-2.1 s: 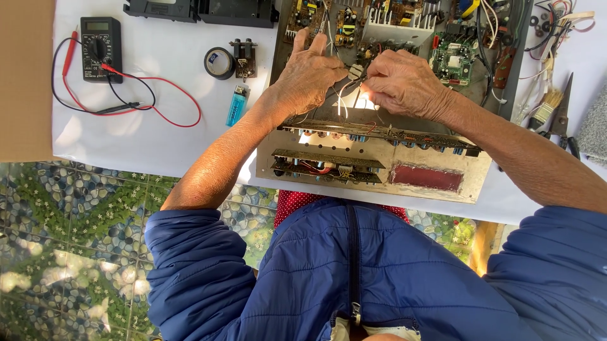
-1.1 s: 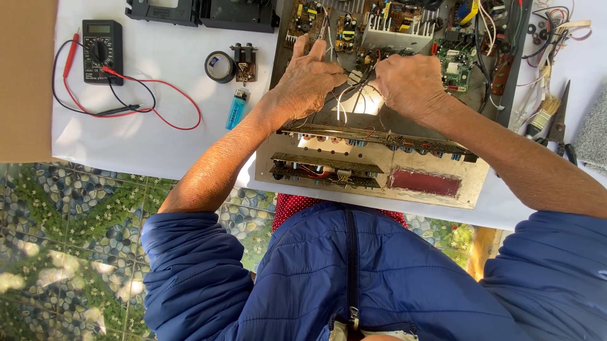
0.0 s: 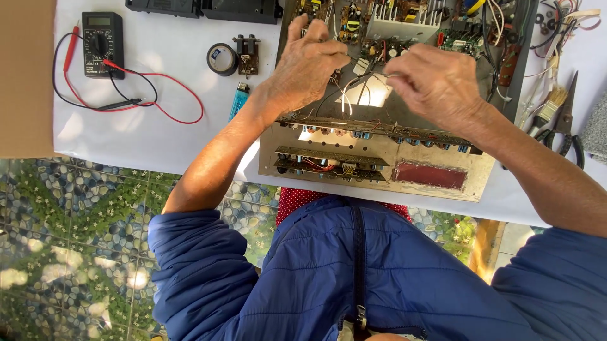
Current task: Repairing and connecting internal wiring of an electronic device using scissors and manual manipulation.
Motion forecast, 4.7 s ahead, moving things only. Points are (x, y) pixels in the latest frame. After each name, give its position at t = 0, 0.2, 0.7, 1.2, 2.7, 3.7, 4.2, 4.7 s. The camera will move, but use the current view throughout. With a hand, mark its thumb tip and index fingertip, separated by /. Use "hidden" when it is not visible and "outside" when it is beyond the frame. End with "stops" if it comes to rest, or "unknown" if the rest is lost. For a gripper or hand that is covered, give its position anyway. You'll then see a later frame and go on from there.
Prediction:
thin white wire: (344, 92) (343, 94) (340, 87) (370, 73) (394, 73) (397, 72) (399, 73) (402, 73)
left hand: (338, 70)/(349, 60) (314, 74)/(327, 67) (324, 84)/(336, 75) (309, 77)/(363, 73) (398, 79)/(394, 82) stops
right hand: (388, 70)/(391, 72) (368, 77)/(352, 79) (352, 71)/(356, 69) (369, 60)/(373, 62) (403, 57)/(407, 61) (413, 59)/(403, 64) (410, 64)/(409, 71) (412, 61)/(411, 69)

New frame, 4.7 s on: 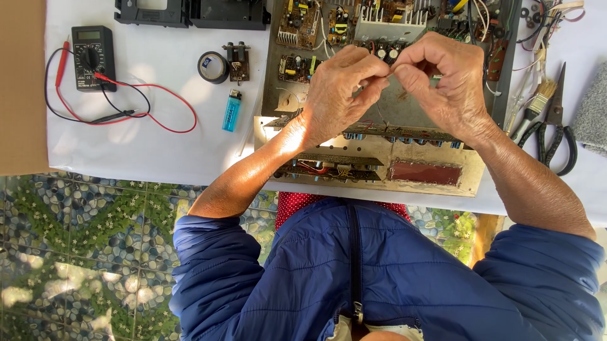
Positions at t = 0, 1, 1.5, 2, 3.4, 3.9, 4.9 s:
black-handled scissors: (554, 114) (554, 114) (556, 119) (577, 160) (380, 69) (374, 67) (371, 57)
thin white wire: (390, 73) (372, 59) (372, 59) (380, 44) (364, 29) (357, 30) (351, 33)
left hand: (385, 76)/(383, 81) (369, 70)/(375, 70) (370, 71)/(373, 73) (372, 61)/(380, 62) (365, 45)/(376, 46) (357, 47)/(371, 43) (355, 49)/(362, 31)
right hand: (397, 61)/(397, 69) (552, 150)/(566, 147) (543, 154)/(547, 156) (565, 150)/(567, 140) (389, 93)/(423, 68) (395, 100)/(422, 66) (392, 81)/(423, 49)

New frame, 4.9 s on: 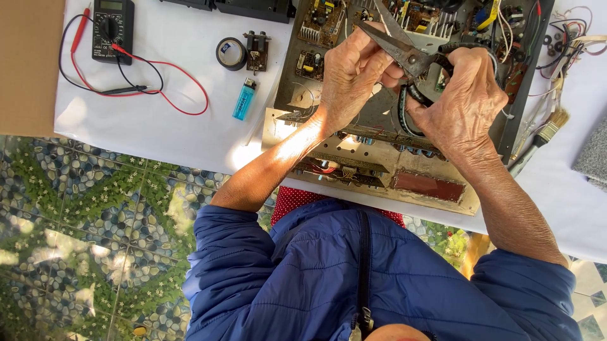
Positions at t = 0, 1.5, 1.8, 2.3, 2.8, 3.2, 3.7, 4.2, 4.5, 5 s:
black-handled scissors: (414, 62) (431, 73) (430, 71) (423, 71) (439, 78) (427, 68) (437, 72) (430, 69) (426, 72) (432, 82)
thin white wire: (389, 36) (401, 46) (408, 36) (403, 37) (415, 46) (413, 38) (414, 35) (412, 40) (410, 40) (410, 51)
left hand: (390, 52)/(400, 36) (391, 57)/(402, 51) (401, 55)/(411, 57) (388, 56)/(410, 41) (400, 61)/(408, 67) (406, 59)/(426, 48) (407, 50)/(421, 42) (404, 59)/(425, 48) (398, 63)/(423, 50) (395, 72)/(392, 82)
right hand: (416, 90)/(455, 63) (427, 93)/(469, 79) (418, 96)/(459, 80) (412, 95)/(448, 81) (430, 102)/(472, 81) (415, 101)/(452, 76) (417, 102)/(467, 78) (412, 100)/(455, 76) (417, 102)/(453, 77) (427, 111)/(465, 88)

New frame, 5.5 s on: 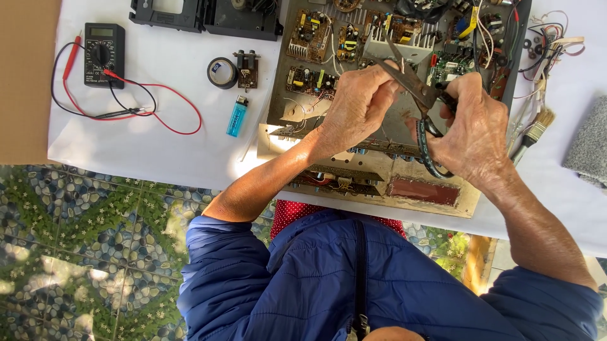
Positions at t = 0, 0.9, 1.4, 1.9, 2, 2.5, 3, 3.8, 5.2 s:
black-handled scissors: (425, 96) (440, 67) (426, 92) (422, 89) (425, 89) (420, 89) (420, 97) (415, 89) (416, 95)
left hand: (392, 83)/(402, 88) (400, 72)/(410, 76) (395, 72)/(409, 63) (398, 75)/(410, 72) (399, 77)/(407, 80) (396, 79)/(407, 76) (387, 83)/(402, 90) (390, 78)/(404, 72) (389, 82)/(405, 86)
right hand: (414, 121)/(452, 98) (421, 92)/(459, 75) (416, 127)/(452, 99) (416, 125)/(450, 95) (416, 123)/(451, 93) (414, 126)/(449, 96) (412, 119)/(445, 106) (395, 118)/(442, 93) (401, 121)/(438, 101)

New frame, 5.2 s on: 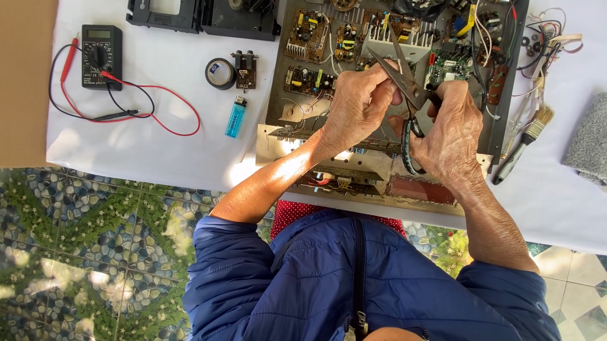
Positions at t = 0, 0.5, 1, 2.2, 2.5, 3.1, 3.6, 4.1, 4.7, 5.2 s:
black-handled scissors: (415, 95) (424, 99) (495, 104) (572, 142) (567, 147) stops
thin white wire: (398, 66) (398, 74) (399, 66) (401, 97) (402, 92) (403, 90) (406, 96) (404, 100) (407, 90) (408, 101)
left hand: (388, 82)/(405, 87) (389, 84)/(399, 92) (395, 82)/(409, 81) (393, 103)/(403, 109) (394, 101)/(404, 102) (395, 97)/(401, 98) (399, 98)/(398, 110) (388, 104)/(391, 112) (396, 93)/(399, 105) (397, 102)/(395, 114)
right hand: (401, 122)/(438, 100) (406, 123)/(449, 104) (461, 130)/(511, 104) (551, 163)/(582, 166) (548, 166)/(567, 184) (407, 94)/(411, 91) (417, 92)/(417, 100) (421, 103)/(417, 106) (427, 94)/(425, 97) (422, 100)/(417, 104)

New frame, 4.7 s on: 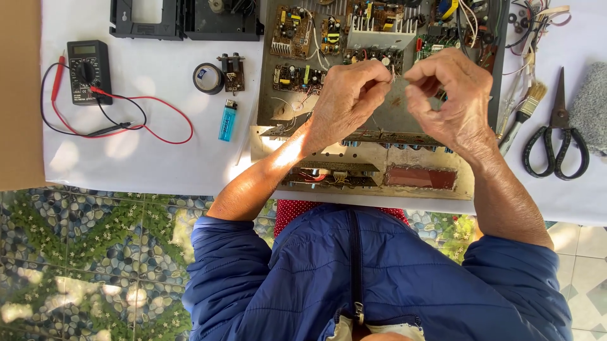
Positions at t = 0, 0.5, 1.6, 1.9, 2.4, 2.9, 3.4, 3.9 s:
thin white wire: (393, 76) (395, 87) (395, 94) (393, 84) (389, 84) (397, 94) (403, 90) (420, 108)
left hand: (381, 80)/(385, 92) (383, 89)/(382, 101) (373, 96)/(374, 111) (383, 90)/(378, 106) (383, 91)/(386, 101) (386, 99)/(388, 107) (385, 88)/(391, 99) (358, 71)/(366, 72)
right hand: (413, 78)/(412, 81) (409, 85)/(404, 89) (454, 74)/(449, 76) (504, 77)/(500, 79) unknown

